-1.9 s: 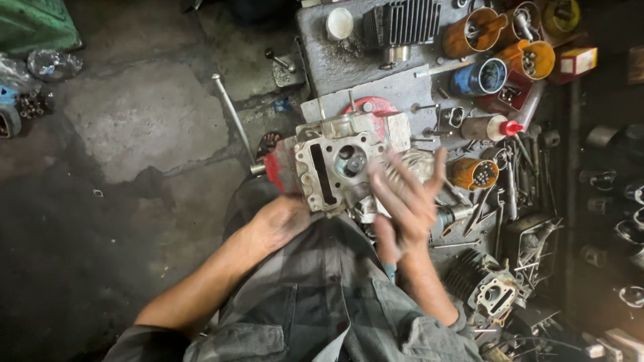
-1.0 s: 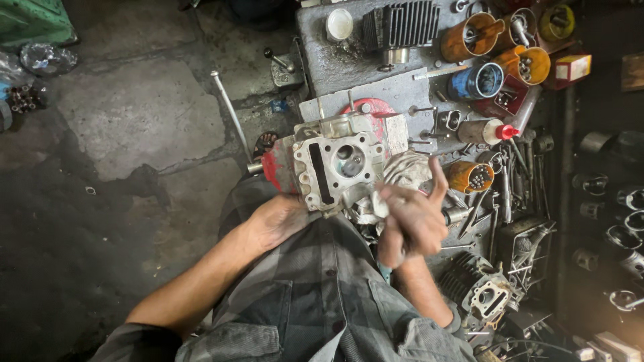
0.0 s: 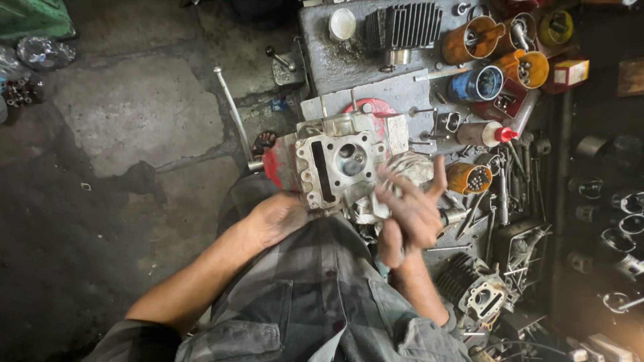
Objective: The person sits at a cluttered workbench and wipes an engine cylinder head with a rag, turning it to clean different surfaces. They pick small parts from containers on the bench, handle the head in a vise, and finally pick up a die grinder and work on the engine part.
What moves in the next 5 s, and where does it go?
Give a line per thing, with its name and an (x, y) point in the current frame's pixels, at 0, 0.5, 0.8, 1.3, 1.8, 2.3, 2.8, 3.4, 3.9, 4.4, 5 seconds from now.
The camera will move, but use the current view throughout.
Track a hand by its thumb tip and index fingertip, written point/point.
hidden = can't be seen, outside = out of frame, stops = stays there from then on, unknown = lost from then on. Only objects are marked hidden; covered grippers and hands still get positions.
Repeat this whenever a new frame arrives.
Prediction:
right hand: (391, 215)/(378, 185) (383, 218)/(374, 189) (370, 215)/(372, 178) (375, 212)/(368, 183) (381, 202)/(367, 195) (377, 206)/(365, 191) (387, 216)/(370, 191) (383, 220)/(372, 187) (371, 207)/(361, 184) (373, 214)/(363, 182) (382, 210)/(361, 180)

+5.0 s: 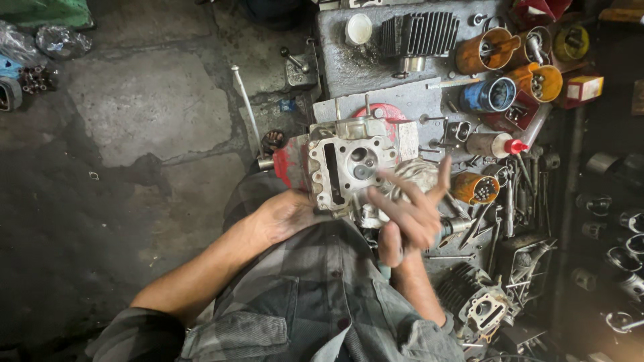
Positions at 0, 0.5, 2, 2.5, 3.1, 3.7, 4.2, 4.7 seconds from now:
left hand: (320, 200)/(340, 185) (319, 206)/(338, 195) (324, 204)/(339, 190) (323, 205)/(339, 187) (324, 203)/(341, 191) (324, 201)/(343, 189) (319, 207)/(334, 199) (285, 233)/(297, 216)
right hand: (390, 214)/(370, 184) (407, 224)/(381, 195) (406, 226)/(387, 191) (395, 215)/(380, 189) (386, 209)/(384, 182) (362, 184)/(370, 158) (591, 135)/(564, 98) (429, 109)/(432, 104)

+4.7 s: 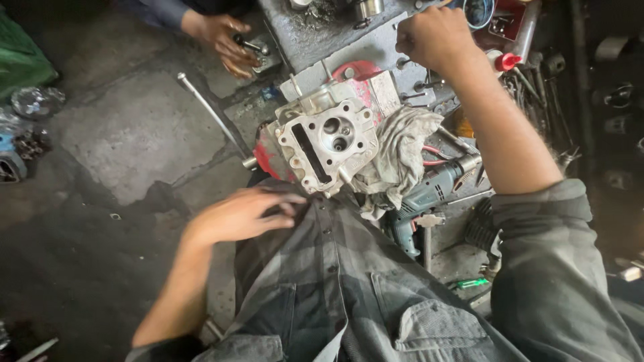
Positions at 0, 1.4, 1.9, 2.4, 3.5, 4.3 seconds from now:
silver cylinder head: (327, 139) (327, 139) (320, 128) (358, 243) (332, 136) (326, 133)
right hand: (404, 46)/(406, 40) (356, 180)/(346, 186) (345, 164)/(338, 169) (378, 208)/(361, 211) (313, 84)/(319, 66) (363, 61)/(362, 44)

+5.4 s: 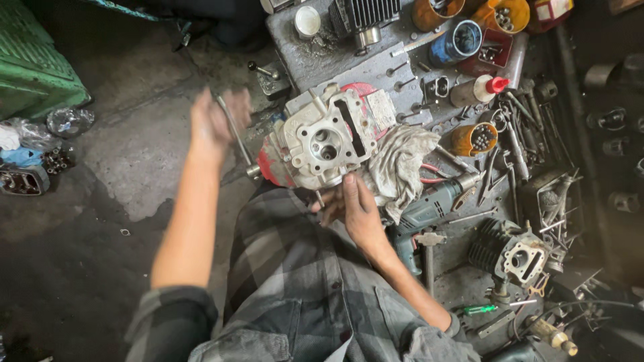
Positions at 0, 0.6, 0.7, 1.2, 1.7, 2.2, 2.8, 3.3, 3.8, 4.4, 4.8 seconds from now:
steel vise handle: (235, 131) (271, 199) (268, 192) (268, 190) (226, 128) stops
stained white rag: (402, 163) (402, 163) (402, 163) (393, 169) (470, 187) (469, 192) stops
steel engine valve: hidden hidden hidden hidden hidden hidden (453, 168) (383, 204) (380, 169) (331, 152) (330, 153)
left hand: (201, 86)/(236, 83) (323, 228)/(321, 217) (314, 214)/(314, 206) (287, 227)/(300, 220) (265, 191)/(256, 186) (247, 190)/(238, 185) (289, 210)/(291, 194) (299, 209)/(299, 197) (294, 210)/(294, 195) (292, 204)/(287, 187) (292, 204)/(286, 189)
right hand: (352, 179)/(337, 192) (345, 175)/(334, 195) (344, 177)/(333, 193) (413, 196)/(423, 187) (480, 187)/(505, 177) (421, 116)/(420, 108) (430, 178)/(442, 177) (377, 227)/(393, 154) (389, 181)/(371, 132) (339, 149)/(349, 113) (336, 150)/(340, 124)

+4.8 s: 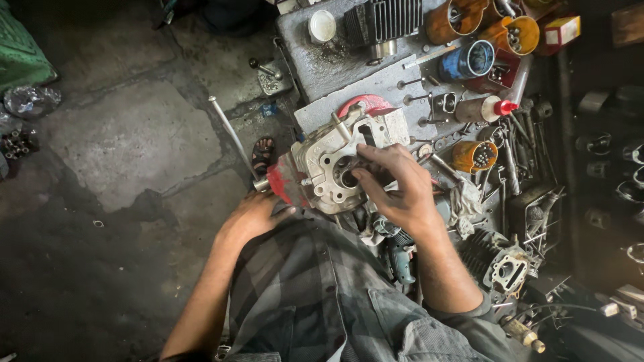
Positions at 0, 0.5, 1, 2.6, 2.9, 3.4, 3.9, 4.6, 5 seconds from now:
crumpled grey rag: (477, 293) (477, 293) (477, 293) (477, 293) (477, 293) (441, 231) (413, 216) (390, 196) (390, 196)
steel engine valve: (349, 177) (349, 177) (348, 175) hidden hidden hidden hidden (364, 270) (319, 252)
left hand: (293, 213)/(286, 196) (299, 215)/(317, 192) (310, 198)/(328, 183) (312, 199)/(317, 190) (296, 217)/(302, 202) (369, 221)/(394, 202) (381, 207)/(395, 200) (361, 278)/(358, 267) (318, 259)/(315, 249)
right hand: (355, 174)/(363, 150) (380, 190)/(354, 177) (388, 194)/(352, 176) (480, 132)/(473, 106) (475, 142)/(478, 136) (422, 240)/(427, 235) (427, 253)/(431, 246) (394, 219)/(410, 191) (405, 200)/(409, 182)

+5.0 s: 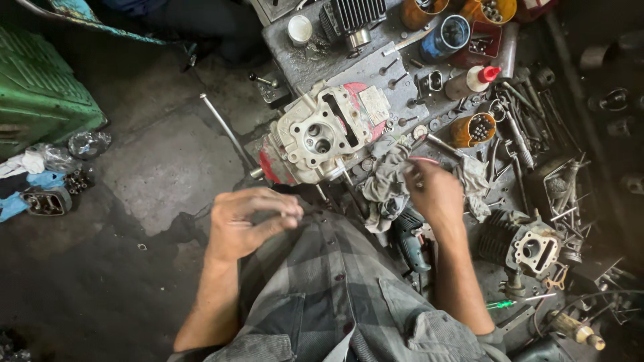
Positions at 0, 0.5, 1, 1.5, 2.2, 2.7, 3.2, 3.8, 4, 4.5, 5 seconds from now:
steel engine valve: (297, 212) (158, 165) (104, 167) (119, 168) (125, 160) (132, 158) (159, 145) (224, 155) (217, 162) (384, 212) hidden
left hand: (297, 219)/(292, 209) (126, 167)/(164, 163) (80, 173)/(123, 170) (95, 170)/(134, 174) (104, 161)/(140, 164) (108, 157)/(145, 161) (154, 145)/(171, 145) (231, 154)/(236, 153) (228, 154)/(231, 156) (391, 209)/(393, 211) (398, 228)/(404, 238)
right hand: (402, 180)/(404, 162) (414, 124)/(407, 115) (444, 60)/(453, 38) (447, 55)/(447, 45) (450, 53)/(455, 29) (443, 56)/(443, 46) (446, 61)/(460, 35) (442, 49)/(454, 32) (487, 72)/(459, 43) (461, 201)/(411, 146) (408, 233)/(400, 172)

